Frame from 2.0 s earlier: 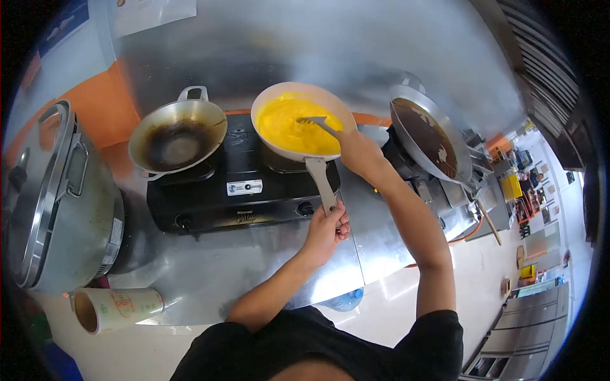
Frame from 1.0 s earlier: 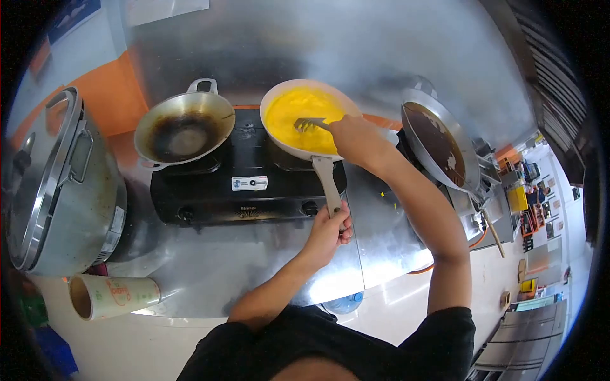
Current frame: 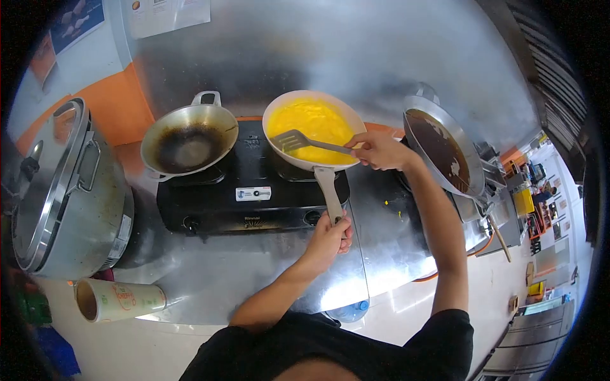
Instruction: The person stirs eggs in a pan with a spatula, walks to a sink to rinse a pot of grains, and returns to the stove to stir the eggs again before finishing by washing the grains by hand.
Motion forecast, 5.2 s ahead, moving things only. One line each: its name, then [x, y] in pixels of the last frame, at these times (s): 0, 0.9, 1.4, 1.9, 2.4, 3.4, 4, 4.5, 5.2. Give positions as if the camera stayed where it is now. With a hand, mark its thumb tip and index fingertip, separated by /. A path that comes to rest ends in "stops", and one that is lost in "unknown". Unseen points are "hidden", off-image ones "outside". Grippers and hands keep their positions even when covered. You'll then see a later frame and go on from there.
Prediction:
gray slotted spatula: [311, 143] [342, 151] [309, 123] [340, 140] [319, 125] [335, 146] [327, 109] [345, 157] [339, 114]
left hand: [350, 218]/[345, 214] [349, 217]/[345, 213] [350, 217]/[345, 214] [346, 207]/[342, 201] [347, 206]/[343, 204] [346, 203]/[342, 207] [342, 207]/[340, 206] stops
right hand: [353, 153]/[349, 150] [390, 149]/[383, 142] [332, 137]/[332, 135] [394, 135]/[390, 131] [344, 137]/[343, 134] [332, 132]/[329, 131] [356, 121]/[356, 123] [382, 155]/[382, 155] [368, 115]/[367, 113]

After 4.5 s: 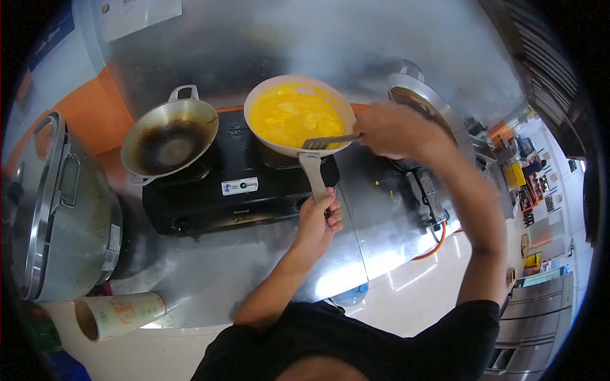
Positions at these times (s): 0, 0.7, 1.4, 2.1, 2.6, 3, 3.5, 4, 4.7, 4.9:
beige frying pan: [299, 115] [299, 115] [292, 114] [303, 116] [308, 117] [321, 123] [312, 114] [299, 120] [298, 118] [298, 115]
gray slotted spatula: [332, 140] [322, 96] [299, 105] [318, 136] [294, 105] [329, 99] [278, 111] [305, 91] [308, 95] [309, 96]
right hand: [371, 135]/[371, 135] [353, 94]/[351, 92] [320, 113]/[320, 113] [371, 136]/[363, 130] [311, 119]/[314, 117] [363, 110]/[363, 110] [296, 132]/[297, 128] [318, 82]/[325, 89] [334, 127]/[332, 123] [342, 124]/[343, 126]

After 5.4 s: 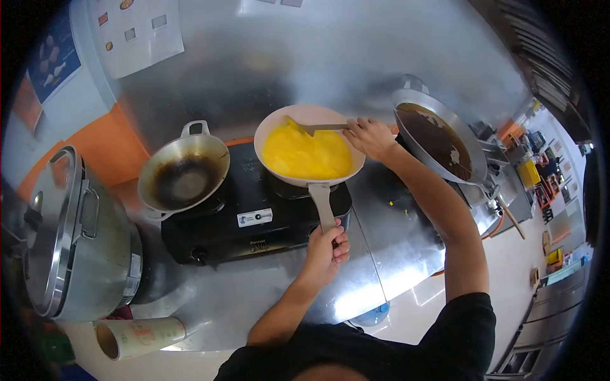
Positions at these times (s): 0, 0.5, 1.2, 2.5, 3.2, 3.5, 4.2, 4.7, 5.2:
beige frying pan: [309, 145] [309, 147] [307, 147] [302, 148] [299, 149] [295, 149] [301, 149] stops
gray slotted spatula: [316, 128] [357, 140] [325, 131] [315, 124] [293, 157] [285, 134] [311, 165] [301, 131] [336, 142]
right hand: [353, 135]/[350, 128] [404, 137]/[389, 132] [358, 139]/[352, 137] [340, 116]/[340, 117] [326, 152]/[325, 150] [305, 130]/[306, 131] [362, 159]/[354, 155] [323, 137]/[326, 131] [388, 124]/[381, 118]

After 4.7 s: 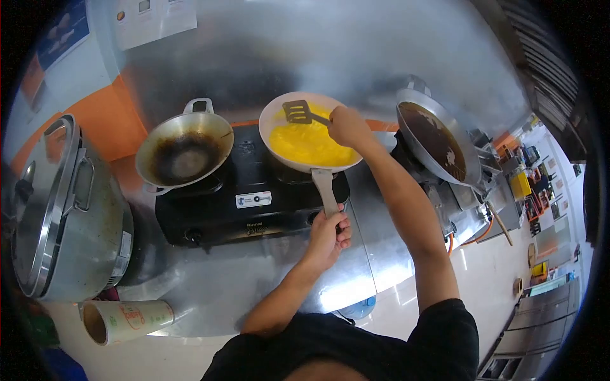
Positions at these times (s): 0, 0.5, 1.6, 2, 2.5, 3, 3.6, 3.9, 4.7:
gray slotted spatula: [309, 116] [349, 128] [329, 128] [328, 120] [327, 113] [356, 151] [323, 119] [346, 119] [317, 121]
right hand: [330, 124]/[334, 119] [401, 116]/[394, 110] [348, 101]/[348, 98] [322, 137]/[320, 136] [350, 122]/[353, 125] [398, 138]/[399, 138] [348, 129]/[348, 127] [385, 110]/[385, 104] [345, 134]/[341, 130]

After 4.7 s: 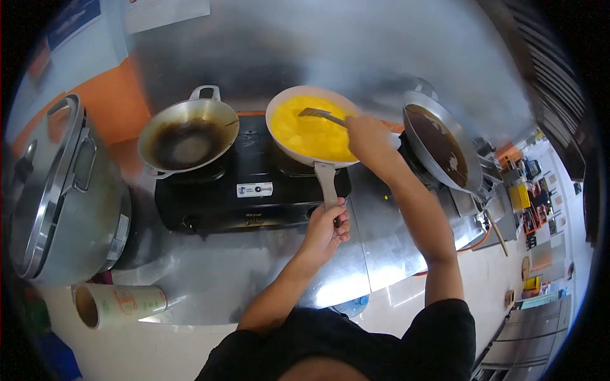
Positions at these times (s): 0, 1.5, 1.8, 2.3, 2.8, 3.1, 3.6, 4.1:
beige frying pan: [315, 126] [76, 278] [76, 278] hidden hidden hidden hidden hidden
magenta cloth: [101, 278] [77, 304] [62, 304] [55, 329] hidden hidden hidden hidden
left hand: [342, 204]/[342, 201] outside outside unknown
right hand: [352, 130]/[347, 125] [88, 307]/[83, 294] [74, 299]/[70, 290] [86, 345]/[89, 340] unknown

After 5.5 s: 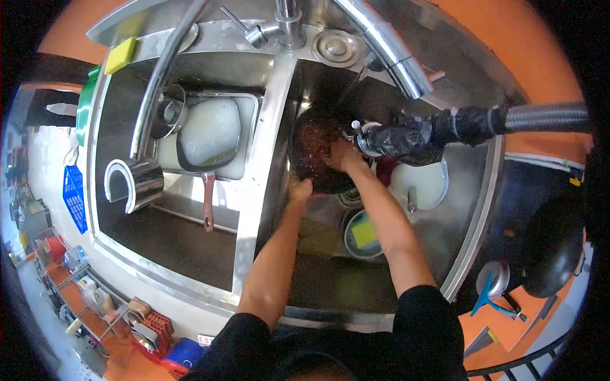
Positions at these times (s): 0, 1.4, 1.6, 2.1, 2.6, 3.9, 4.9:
black pot of grains: [329, 150] [234, 308] [217, 306] [209, 324] [215, 317] stops
left hand: [313, 173]/[297, 162] [194, 312]/[190, 287] [189, 300]/[186, 275] [175, 303]/[173, 284] [178, 295]/[173, 275] stops
right hand: [322, 155]/[329, 140] [293, 319]/[308, 313] [236, 337]/[243, 343] [224, 286]/[223, 248] [221, 286]/[219, 270] [237, 280]/[237, 262] [211, 286]/[220, 267]

